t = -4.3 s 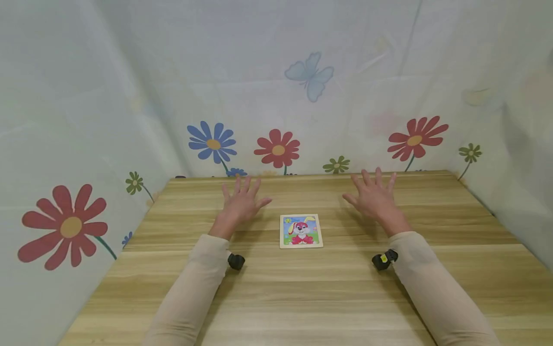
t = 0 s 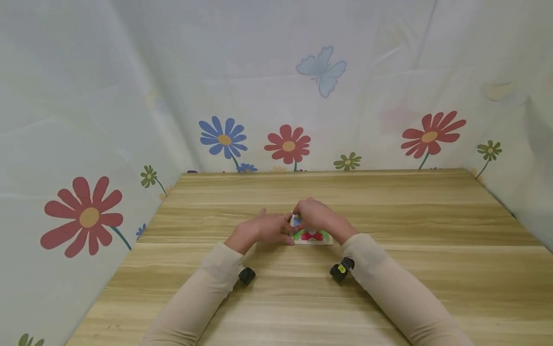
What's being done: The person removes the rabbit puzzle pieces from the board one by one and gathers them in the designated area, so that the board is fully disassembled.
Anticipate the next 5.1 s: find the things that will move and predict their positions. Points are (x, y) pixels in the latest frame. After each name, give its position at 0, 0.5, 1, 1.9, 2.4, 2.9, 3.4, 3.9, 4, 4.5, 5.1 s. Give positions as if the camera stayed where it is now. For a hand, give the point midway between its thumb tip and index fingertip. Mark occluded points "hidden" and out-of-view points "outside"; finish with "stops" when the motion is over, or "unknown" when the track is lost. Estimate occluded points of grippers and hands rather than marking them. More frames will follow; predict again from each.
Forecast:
blue puzzle corner piece with a yellow spot: (296, 218) (296, 217) (297, 217) (298, 216) (298, 216) (295, 217) (334, 208) (345, 210) (344, 210) (343, 212) hidden
right hand: (291, 221) (293, 215) (293, 217) (294, 213) (293, 215) (290, 215) (325, 207) (338, 208) (337, 209) (335, 210) (313, 210)

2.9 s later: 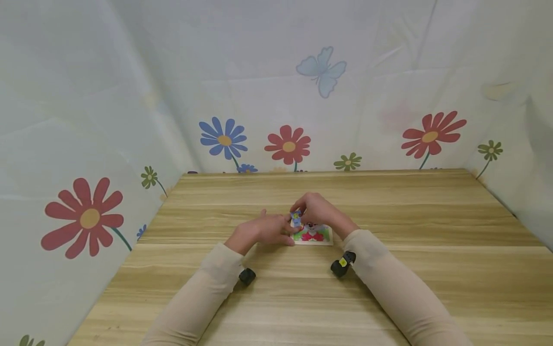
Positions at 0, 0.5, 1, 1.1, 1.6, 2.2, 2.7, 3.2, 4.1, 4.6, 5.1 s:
blue puzzle corner piece with a yellow spot: (296, 217) (334, 209) (345, 211) (344, 211) (343, 213) hidden hidden hidden hidden hidden hidden
right hand: (290, 216) (325, 207) (338, 209) (337, 209) (335, 211) (313, 211) (299, 218) (300, 219) (300, 216) stops

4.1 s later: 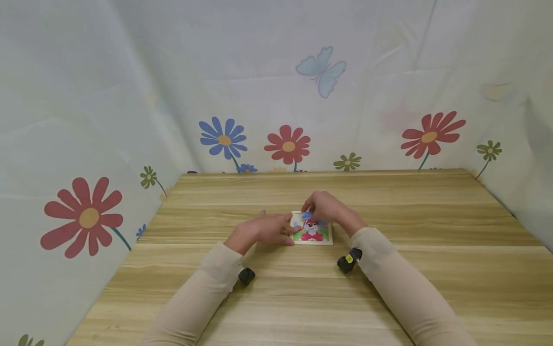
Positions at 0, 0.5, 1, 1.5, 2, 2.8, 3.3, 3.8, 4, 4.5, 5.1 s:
blue and pink puzzle edge piece: (308, 216) (308, 216) (309, 215) (321, 207) (346, 203) (357, 210) (357, 211) hidden hidden hidden hidden
right hand: (300, 216) (301, 215) (300, 212) (314, 203) (338, 200) (350, 209) (349, 210) (329, 209) (318, 215) (312, 219) (313, 220)

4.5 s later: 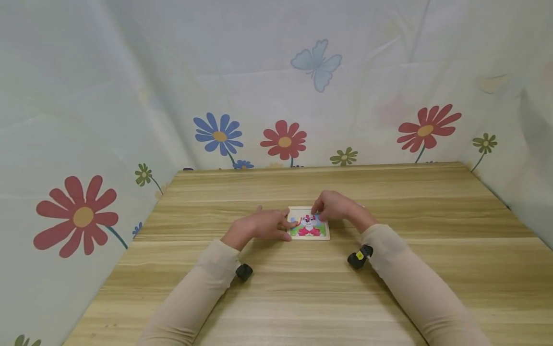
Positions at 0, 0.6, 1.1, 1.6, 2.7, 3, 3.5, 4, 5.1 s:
blue puzzle corner piece with a yellow cloud: (318, 213) (318, 213) (319, 212) (321, 213) (368, 204) (374, 207) stops
right hand: (309, 215) (310, 215) (310, 215) (313, 214) (357, 199) (364, 201) (363, 205) (363, 204) (295, 220)

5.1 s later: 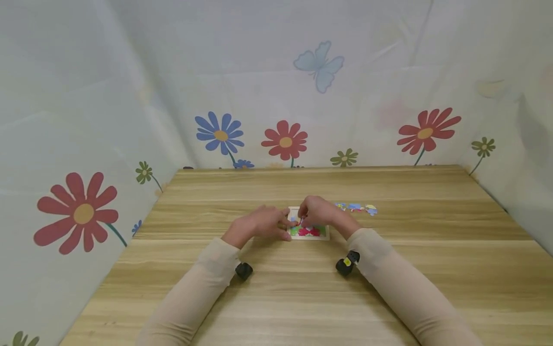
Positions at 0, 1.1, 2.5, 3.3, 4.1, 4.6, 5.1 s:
light blue puzzle edge piece with an orange streak: (296, 220) (295, 220) (299, 214) (342, 206) (340, 218) stops
right hand: (295, 220) (295, 217) (295, 210) (339, 205) (333, 216) stops

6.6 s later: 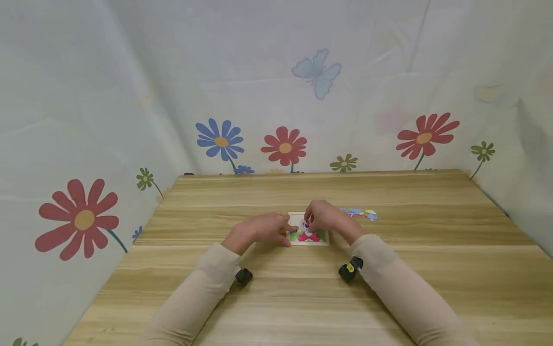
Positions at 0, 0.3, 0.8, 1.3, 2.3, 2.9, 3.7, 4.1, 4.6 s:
pink and white rabbit face puzzle piece: (308, 226) (308, 225) (307, 223) (305, 221) (334, 217) (358, 219) (358, 226) stops
right hand: (300, 225) (301, 224) (300, 223) (299, 222) (326, 209) (350, 212) (349, 221) (350, 219) (330, 215)

